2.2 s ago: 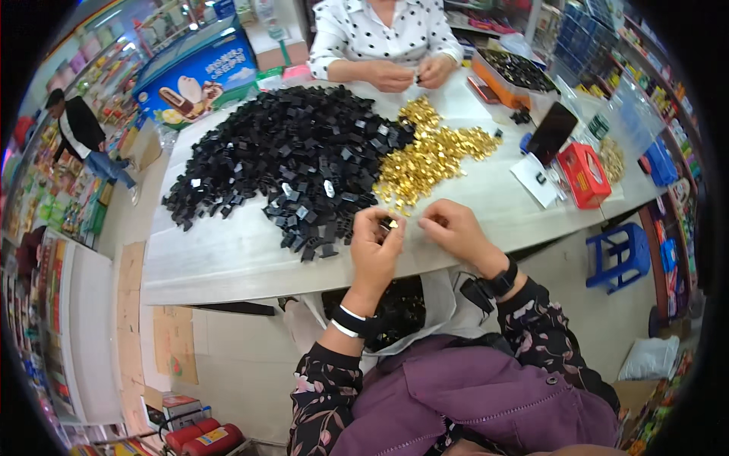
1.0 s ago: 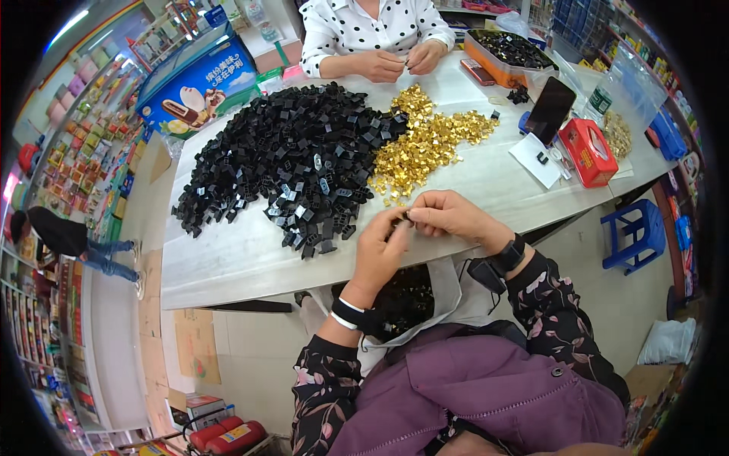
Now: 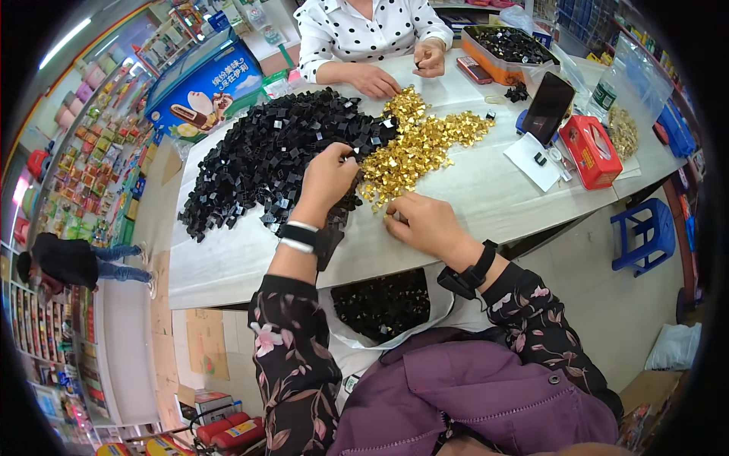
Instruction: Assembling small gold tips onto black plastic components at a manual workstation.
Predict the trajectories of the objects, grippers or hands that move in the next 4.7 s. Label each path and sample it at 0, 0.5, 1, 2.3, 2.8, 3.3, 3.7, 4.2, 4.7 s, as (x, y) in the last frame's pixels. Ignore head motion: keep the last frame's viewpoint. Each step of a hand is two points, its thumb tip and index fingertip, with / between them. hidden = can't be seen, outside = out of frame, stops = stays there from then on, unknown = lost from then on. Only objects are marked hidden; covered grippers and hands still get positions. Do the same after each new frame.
black plastic component: (351, 155) (357, 218) (364, 210) (381, 223) (381, 220) (388, 229) (410, 220) (370, 218) (354, 225)
left hand: (348, 162)/(347, 162) (361, 216)/(364, 209) (370, 214)/(372, 204) (387, 229)/(387, 217) (386, 230)/(387, 215) (391, 235)/(393, 220) (394, 230)/(393, 215) (377, 226)/(378, 212) (364, 223)/(361, 215)
right hand: (391, 220)/(396, 215) (395, 218)/(403, 216) (394, 220)/(399, 215) (394, 218)/(396, 224) (392, 218)/(395, 223) (400, 222)/(401, 227) (401, 220)/(409, 229) (387, 212)/(389, 215) (383, 220)/(388, 210)

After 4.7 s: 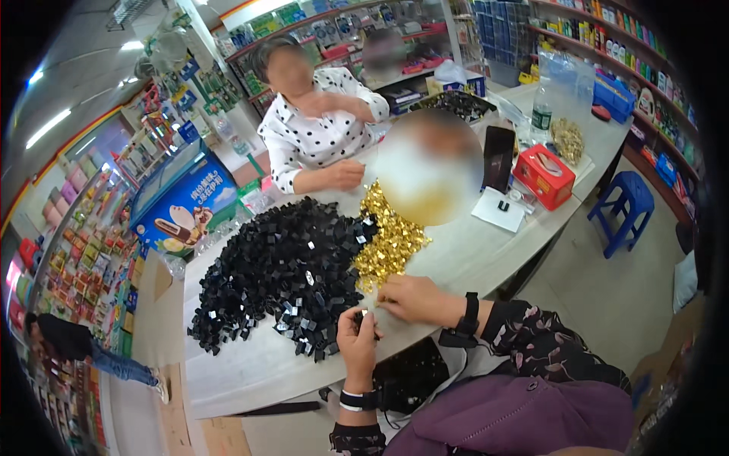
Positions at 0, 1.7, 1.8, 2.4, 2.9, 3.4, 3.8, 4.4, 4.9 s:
black plastic component: (359, 317) (372, 311) (376, 312) (388, 315) (388, 316) (371, 309) (382, 330) hidden hidden
left hand: (367, 314)/(362, 307) (377, 315)/(373, 302) (381, 316)/(378, 303) (393, 318)/(388, 304) (393, 321)/(390, 308) (378, 313)/(380, 303) (371, 326)/(378, 318) (416, 358)/(418, 345) (353, 277)/(348, 270)
right hand: (383, 306)/(385, 296) (394, 299)/(395, 297) (392, 299)/(393, 298) (394, 308)/(395, 309) (395, 313)/(399, 316) (396, 305)/(399, 306) (395, 306)/(399, 298) (403, 304)/(403, 296) (396, 310)/(399, 303)

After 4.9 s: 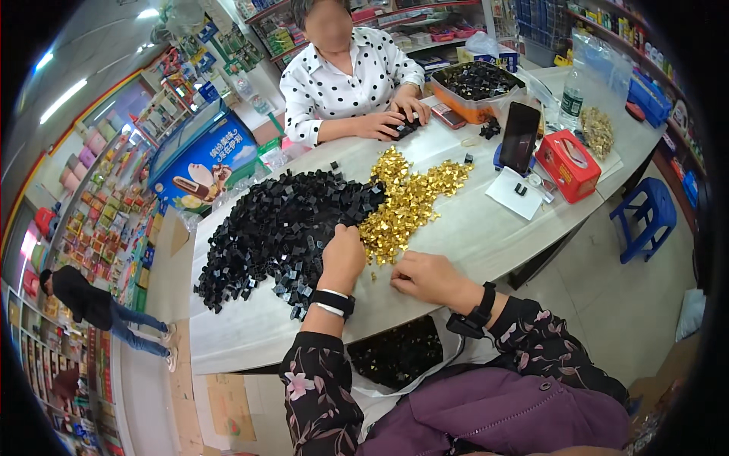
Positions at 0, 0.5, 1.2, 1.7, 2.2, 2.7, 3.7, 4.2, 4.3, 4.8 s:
black plastic component: hidden (356, 239) (388, 284) (389, 281) (386, 283) (372, 279) (383, 277) (389, 278) (390, 277) (397, 281)
small gold tip: hidden hidden hidden hidden hidden hidden (399, 257) (396, 275) (397, 275) (401, 278)
left hand: (358, 244)/(354, 236) (361, 244)/(352, 238) (394, 289)/(393, 276) (393, 287)/(393, 273) (390, 288)/(393, 275) (382, 283)/(379, 272) (387, 279)/(386, 266) (393, 283)/(393, 270) stops
right hand: (396, 283)/(399, 277) (396, 280)/(402, 274) (397, 280)/(394, 276) (398, 275)/(394, 271) (392, 278)/(397, 281) (408, 260)/(413, 254) (404, 261)/(406, 256) (402, 272)/(397, 269) (403, 272)/(398, 270) (405, 276)/(408, 276)

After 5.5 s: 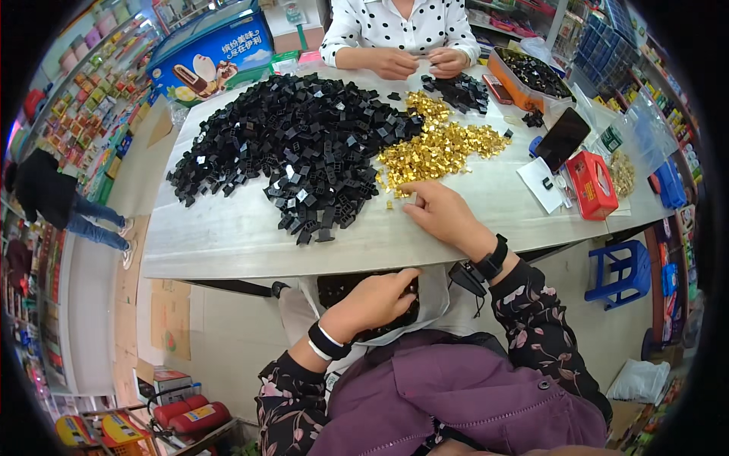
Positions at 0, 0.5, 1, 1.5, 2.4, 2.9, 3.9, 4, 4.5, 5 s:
black plastic component: hidden hidden hidden (387, 227) (399, 233) (399, 226) (391, 214) (401, 217) (410, 221) (401, 231)
left hand: (415, 291)/(421, 273) (375, 179)/(371, 174) (377, 184)/(379, 179) (397, 227)/(394, 214) (401, 237)/(404, 222) (396, 235)/(401, 219) (402, 220)/(395, 207) (404, 223)/(397, 208) (407, 229)/(408, 213) (402, 239)/(406, 223)
right hand: (408, 208)/(410, 198) (412, 211)/(412, 204) (413, 207)/(414, 203) (419, 209)/(417, 205) (407, 227)/(408, 223) (408, 226)/(409, 227) (418, 211)/(420, 214) (425, 202)/(424, 205) (422, 214)/(421, 213) (411, 229)/(414, 233)

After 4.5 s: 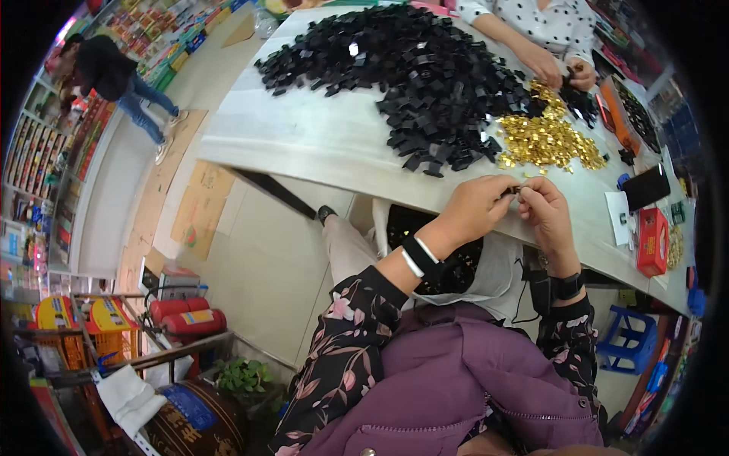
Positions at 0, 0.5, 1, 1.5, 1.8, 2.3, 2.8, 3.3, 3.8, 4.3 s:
black plastic component: (511, 190) (499, 197) (481, 220) hidden hidden hidden hidden hidden hidden hidden
black plastic component: hidden hidden hidden hidden (484, 145) (486, 180) (489, 181) (490, 189) (475, 175) (486, 179)
left hand: (508, 197)/(513, 182) (500, 204)/(507, 191) (481, 226)/(490, 212) (492, 153)/(486, 140) (481, 150)/(472, 140) (489, 192)/(489, 179) (486, 189)/(491, 176) (487, 196)/(496, 185) (489, 186)/(485, 172) (491, 189)/(493, 173)
right hand: (524, 189)/(521, 188) (509, 199)/(508, 204) (503, 186)/(504, 179) (496, 187)/(500, 185) (497, 191)/(498, 189) (509, 190)/(510, 186) (507, 185)/(501, 189) (501, 195)/(497, 200) (537, 177)/(540, 176) (516, 185)/(516, 182)

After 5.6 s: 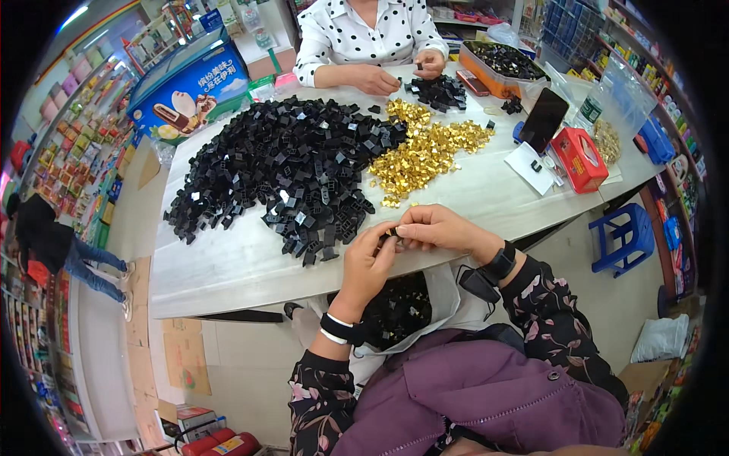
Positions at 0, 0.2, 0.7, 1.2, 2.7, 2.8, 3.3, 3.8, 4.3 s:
left hand: (394, 238)/(396, 225) (385, 230)/(391, 218) (412, 290)/(417, 284) (372, 204)/(374, 196) (396, 236)/(396, 226) (397, 237)/(397, 227) (401, 245)/(399, 232) (402, 246)/(403, 232) (390, 233)/(387, 219)
right hand: (401, 229)/(402, 235) (405, 216)/(405, 213) (404, 214)/(404, 207) (402, 213)/(401, 210) (406, 233)/(399, 228) (408, 234)/(400, 230) (408, 231)/(402, 229) (409, 239)/(413, 241) (412, 208)/(417, 207)

